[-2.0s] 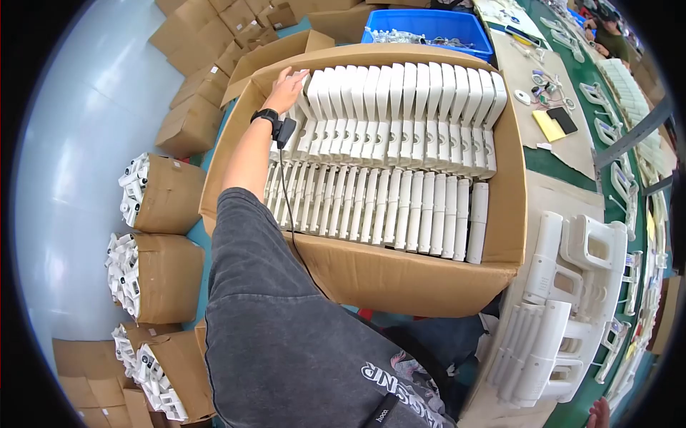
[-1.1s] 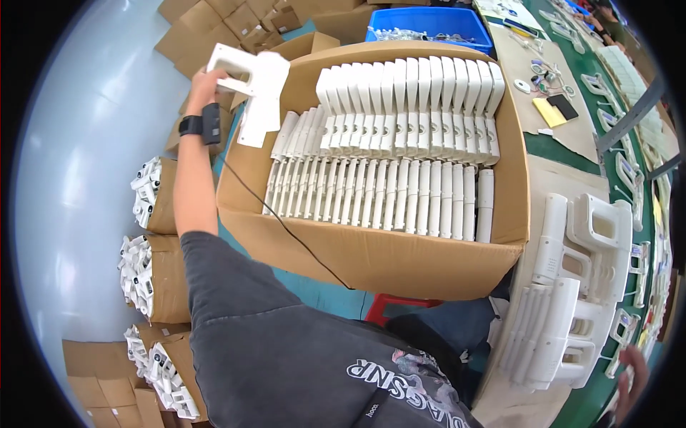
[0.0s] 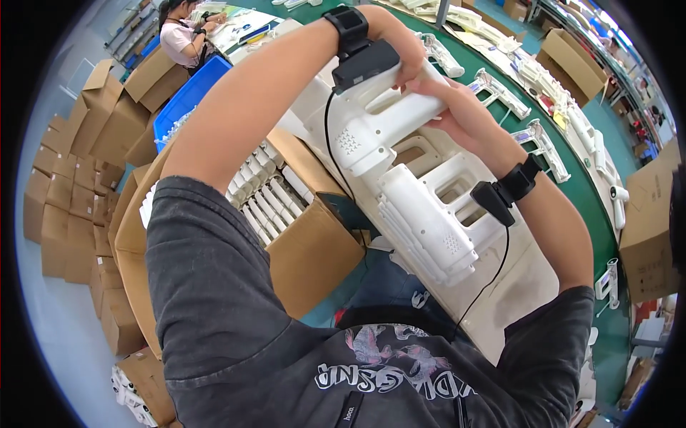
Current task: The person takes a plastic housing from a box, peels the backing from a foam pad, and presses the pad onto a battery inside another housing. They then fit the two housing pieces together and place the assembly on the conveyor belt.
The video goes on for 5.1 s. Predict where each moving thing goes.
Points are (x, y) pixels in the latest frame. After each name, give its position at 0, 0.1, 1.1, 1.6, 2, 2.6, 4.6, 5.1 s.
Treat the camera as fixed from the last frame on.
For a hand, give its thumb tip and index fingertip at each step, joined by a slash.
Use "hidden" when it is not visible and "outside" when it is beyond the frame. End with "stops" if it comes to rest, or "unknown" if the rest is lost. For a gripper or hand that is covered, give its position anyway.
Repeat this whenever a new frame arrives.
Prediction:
bunch of white plastic housing shells: (370, 116) (363, 119) (364, 126) (369, 137) (367, 140) (367, 152) (372, 140) (372, 140)
left hand: (396, 83)/(405, 85) (396, 90)/(404, 88) (292, 73)/(327, 93) (306, 82)/(342, 104) (334, 91)/(328, 114) (325, 103)/(347, 119) (318, 295)/(322, 303) (500, 336)/(512, 317)
right hand: (414, 83)/(403, 84) (409, 90)/(399, 93) (425, 107)/(417, 106) (414, 110)/(407, 116) (406, 120)/(404, 119) (409, 120)/(400, 108) (567, 255)/(567, 249) (595, 303)/(598, 298)

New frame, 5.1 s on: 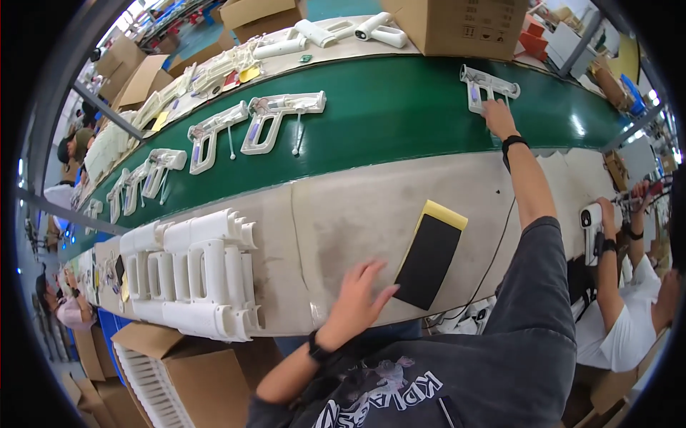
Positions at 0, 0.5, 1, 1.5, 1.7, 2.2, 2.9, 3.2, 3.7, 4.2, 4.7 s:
black foam pad sheet with yellow backing: (430, 257) (410, 270) (326, 354) (320, 337) (312, 332) (321, 331) (311, 324) (314, 330) (332, 345) (339, 351) (350, 362)
open housing with motor and battery: (485, 87) (451, 102) (335, 238) (318, 243) stops
small black foam pad: hidden hidden hidden hidden (326, 314) (329, 217) (312, 224) stops
small black foam pad: hidden hidden hidden hidden hidden hidden (301, 319) (311, 324) (298, 276) (294, 278) (276, 295)
left hand: (392, 293)/(382, 267) (416, 281)/(408, 262) (328, 377)/(321, 327) (317, 344)/(311, 314) (315, 340)/(308, 314) (319, 348)/(310, 318) (320, 335)/(312, 310) (324, 341)/(315, 323) (326, 361)/(326, 335) (339, 366)/(339, 339) (344, 379)/(353, 345)
right hand: (487, 115)/(485, 109) (456, 142)/(456, 134) (352, 289)/(350, 282) (343, 312)/(322, 307) (340, 321)/(321, 311) (338, 232)/(329, 218) (325, 308)/(309, 298) (331, 324)/(315, 310) (335, 266)/(303, 264) (333, 266)/(298, 273) (342, 293)/(319, 273)

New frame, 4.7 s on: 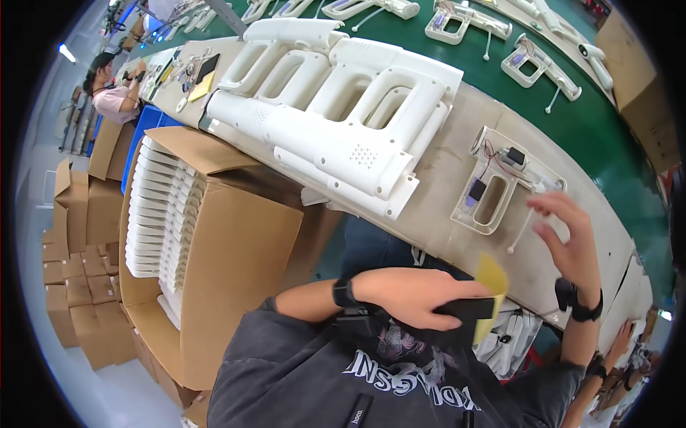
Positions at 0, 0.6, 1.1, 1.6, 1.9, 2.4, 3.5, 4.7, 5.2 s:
black foam pad sheet with yellow backing: (474, 308) (406, 318) (438, 306) (433, 289) (419, 289) (425, 295) (445, 294) (397, 308) (469, 263)
open housing with motor and battery: (506, 174) (506, 174) (506, 174) (506, 174) (506, 174) (506, 174) (604, 251) (640, 297) (640, 297)
open housing with motor and battery: (538, 63) (538, 63) (538, 63) (538, 63) (538, 63) (538, 63) (538, 63) (577, 96) (530, 182)
white plastic housing cover: (359, 134) (351, 133) (500, 204) (524, 228) (548, 177) (538, 174) (607, 250) (642, 296) (642, 296)
small black foam pad: hidden hidden hidden hidden hidden hidden hidden (394, 287) (471, 221)
left hand: (460, 324)/(489, 293) (432, 284)/(449, 246) (470, 250)/(477, 226) (467, 250)/(471, 228) (454, 227)/(459, 216) (454, 243)/(450, 248) (486, 246)/(490, 242) (371, 318)/(390, 284) (453, 253)/(464, 236)
right hand: (531, 235)/(527, 202) (447, 135)/(406, 124) (492, 288)/(498, 256) (556, 226)/(555, 179) (560, 205)/(571, 167) (548, 201)/(557, 166) (618, 290)/(616, 279) (554, 114)/(557, 109) (489, 237)/(494, 227)

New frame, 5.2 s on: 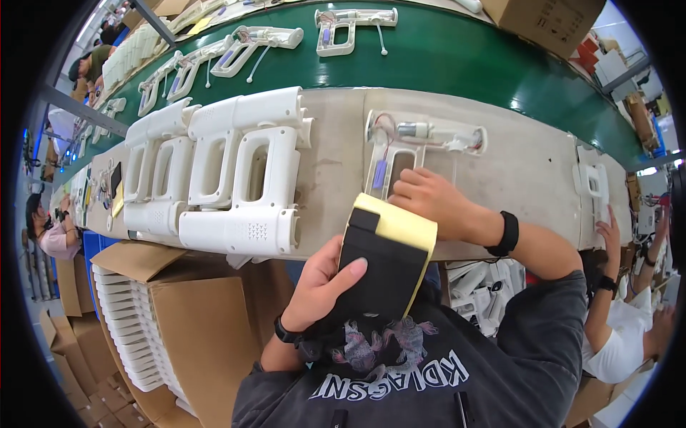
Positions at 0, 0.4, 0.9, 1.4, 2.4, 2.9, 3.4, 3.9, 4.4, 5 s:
black foam pad sheet with yellow backing: (384, 259) (366, 243) (380, 277) (398, 285) (360, 246) (364, 250) (387, 297) (381, 303) (358, 312) (375, 317)
open housing with motor and battery: (414, 148) (400, 159) stops
white plastic housing cover: (247, 210) (247, 210) (247, 210) (247, 210) (247, 210) (247, 210) (247, 210) (247, 210) (248, 219) (376, 215)
small black foam pad: (364, 220) (347, 206) (388, 256) (401, 133) (400, 136) (400, 136) (400, 136) (400, 136) hidden hidden
small black foam pad: hidden hidden hidden hidden (385, 229) (386, 231) (367, 184) (359, 189) (359, 189) hidden
left hand: (360, 259)/(367, 236) (367, 256)/(363, 229) (386, 291)/(381, 264) (393, 301)/(394, 268) (373, 265)/(357, 242) (375, 287)/(361, 263) (386, 318)/(386, 289) (384, 311)/(387, 283) (350, 289)/(355, 267) (374, 275)/(376, 239)
right hand: (405, 219)/(404, 208) (423, 214)/(409, 201) (402, 264)/(386, 249) (407, 141)/(403, 125) (398, 242)/(380, 218) (398, 241)/(382, 229) (375, 195)/(367, 170) (304, 106)/(272, 98) (311, 166)/(283, 173) (448, 271)/(443, 246)

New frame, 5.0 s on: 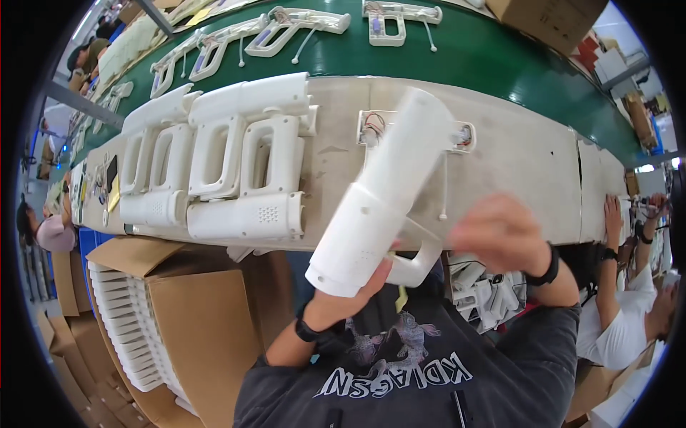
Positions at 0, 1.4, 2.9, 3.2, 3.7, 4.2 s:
black foam pad sheet with yellow backing: (384, 308) (375, 310) (406, 299) (399, 285) (414, 274) (377, 293)
open housing with motor and battery: (413, 144) (413, 144) (483, 162) (561, 145) (588, 163) (588, 164)
open housing with motor and battery: (397, 18) (397, 18) (397, 18) (397, 18) (397, 18) (430, 26)
white plastic housing cover: (384, 203) (410, 140) (487, 158) (564, 143) (590, 161) (589, 162)
left hand: (382, 265)/(384, 228) (377, 248)/(389, 234) (405, 229)/(411, 216) (386, 216)/(396, 214) (388, 268)/(381, 218) (358, 322)/(366, 287)
right hand: (458, 259)/(456, 233) (467, 148)/(462, 111) (530, 161)/(516, 162) (585, 171)/(577, 169) (564, 132)/(570, 123) (430, 51)/(432, 48)

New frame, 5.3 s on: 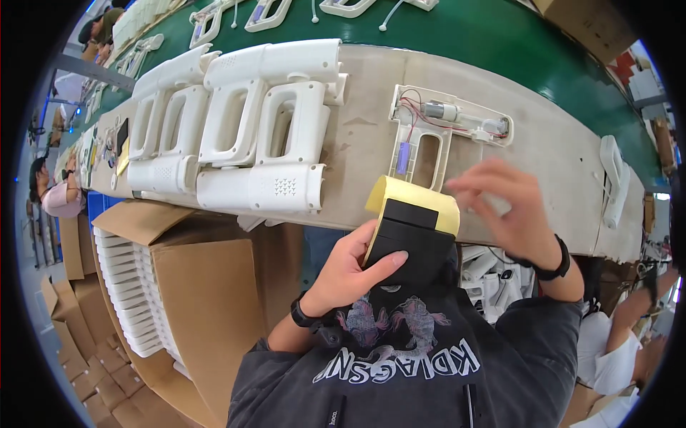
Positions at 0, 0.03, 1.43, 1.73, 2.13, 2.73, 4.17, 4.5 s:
black foam pad sheet with yellow backing: (411, 233) (411, 234) (390, 235) (390, 250) (409, 267) (402, 265) (427, 274) (432, 274)
white plastic housing cover: (254, 77) (254, 77) (254, 77) (254, 77) (254, 77) (262, 81) (443, 127) (440, 126)
small black foam pad: (426, 218) (427, 218) (443, 109) (443, 109) (443, 109) hidden hidden hidden
small black foam pad: hidden hidden (407, 218) (421, 228) (408, 154) (406, 156) hidden hidden
left hand: (404, 259)/(408, 225) (405, 260)/(409, 227) (412, 256)/(409, 234) (409, 268)/(408, 241) (406, 284)/(413, 257) (406, 285)/(412, 255) (425, 279)/(428, 261) (430, 280)/(434, 261)
right hand: (459, 198)/(452, 182) (455, 206)/(447, 188) (419, 220)/(420, 206) (425, 232)/(420, 218) (410, 168)/(410, 144) (338, 69)/(318, 33) (500, 143)/(497, 104) (498, 142)/(488, 102)

